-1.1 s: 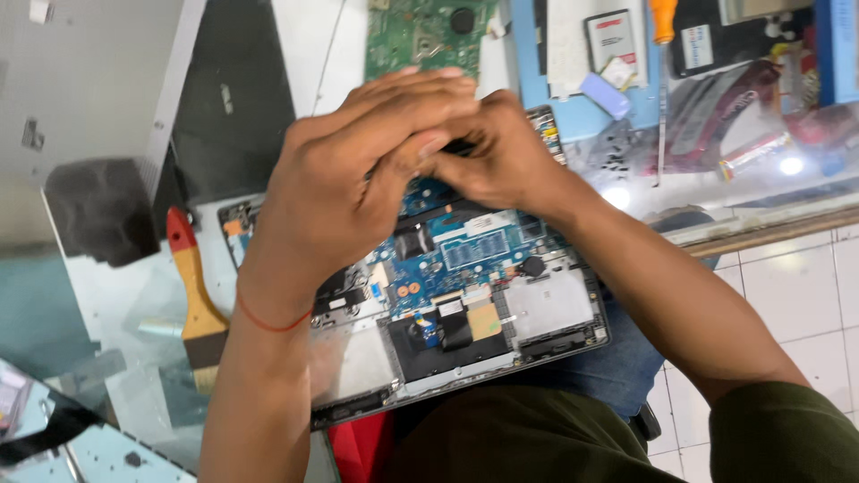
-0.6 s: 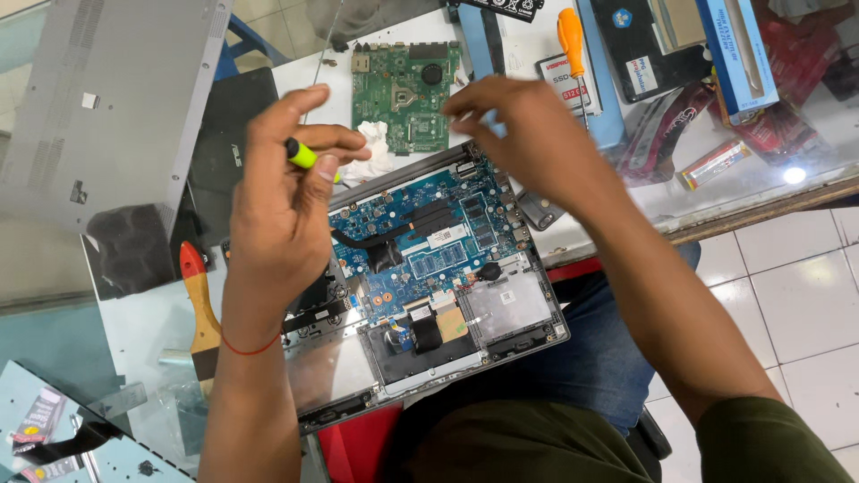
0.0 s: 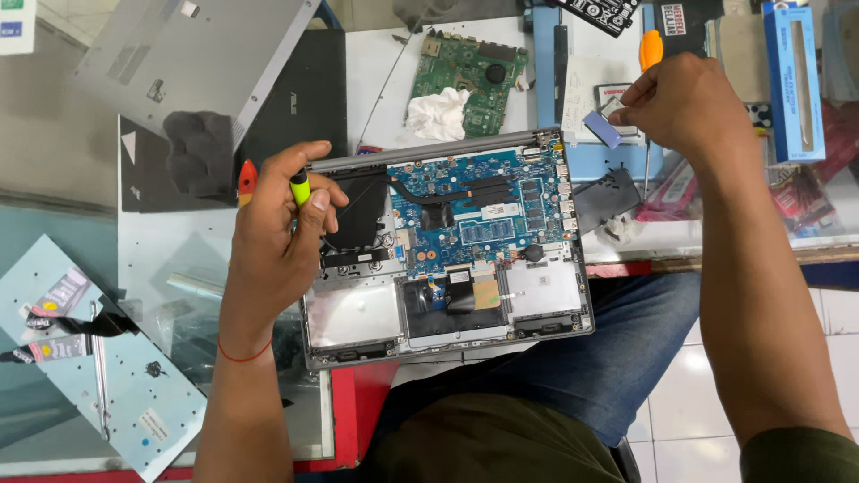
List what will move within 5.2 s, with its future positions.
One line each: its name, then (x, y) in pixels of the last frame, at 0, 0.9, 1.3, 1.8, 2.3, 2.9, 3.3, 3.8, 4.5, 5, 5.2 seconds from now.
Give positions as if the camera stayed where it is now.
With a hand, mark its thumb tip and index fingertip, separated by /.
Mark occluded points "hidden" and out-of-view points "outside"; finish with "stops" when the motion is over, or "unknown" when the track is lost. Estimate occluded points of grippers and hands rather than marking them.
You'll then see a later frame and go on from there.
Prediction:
neon green and black screwdriver: (301, 190) (359, 229) (384, 244) (382, 242) (389, 243) (393, 244) (368, 232) (375, 224) (393, 215) (376, 217) (373, 215)
left hand: (322, 189)/(328, 150) (390, 250)/(367, 220) (394, 251)/(377, 240) (394, 248)/(382, 234) (385, 248)/(379, 241) (400, 255)/(391, 235) (379, 243)/(381, 222) (378, 248)/(378, 237) (398, 236)/(398, 210) (387, 234)/(358, 241) (383, 228)/(363, 239)
right hand: (618, 116)/(630, 114) (386, 222)/(374, 209) (398, 209)/(395, 206) (412, 212)/(393, 210) (403, 212)/(391, 209) (400, 215)/(394, 211) (405, 232)/(399, 220) (420, 228)/(426, 218) (422, 229)/(426, 215) (410, 241)/(410, 217) (408, 239)/(409, 222)

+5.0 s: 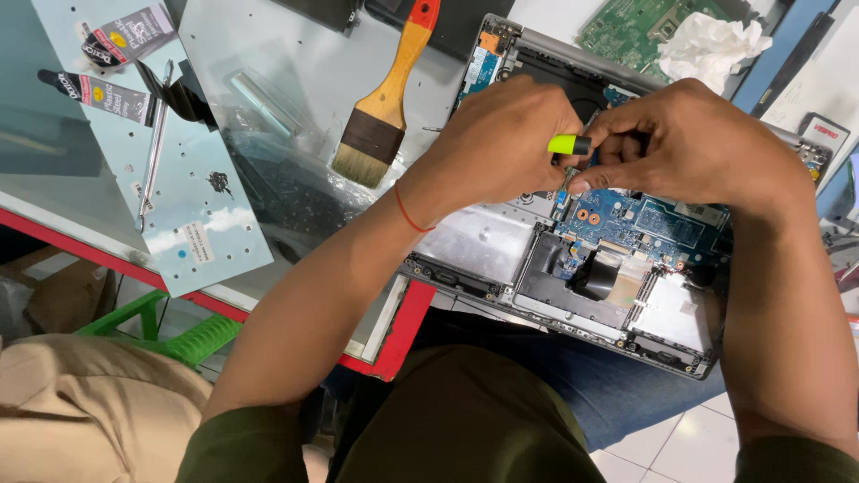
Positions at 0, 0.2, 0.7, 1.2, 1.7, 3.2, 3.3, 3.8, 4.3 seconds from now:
neon green and black screwdriver: (561, 144) (560, 140) (549, 137) (546, 144) (542, 149) (496, 240) (505, 248) (511, 237) (511, 240)
small white-labelled wireless card: (570, 177) (571, 178) (567, 180) (566, 181) (565, 181) (535, 181) (538, 185) (542, 174) (542, 174)
left hand: (555, 169)/(529, 163) (558, 160)/(533, 163) (545, 152)/(532, 155) (557, 158)/(535, 167) (545, 168)/(544, 171) (477, 243)/(526, 187) (469, 240)/(524, 182) (497, 238)/(526, 176) (501, 246)/(528, 176)
right hand: (579, 191)/(589, 162) (578, 188)/(583, 167) (579, 187)/(579, 154) (578, 186)/(576, 154) (584, 189)/(573, 160) (579, 189)/(557, 174) (591, 181)/(561, 169) outside outside

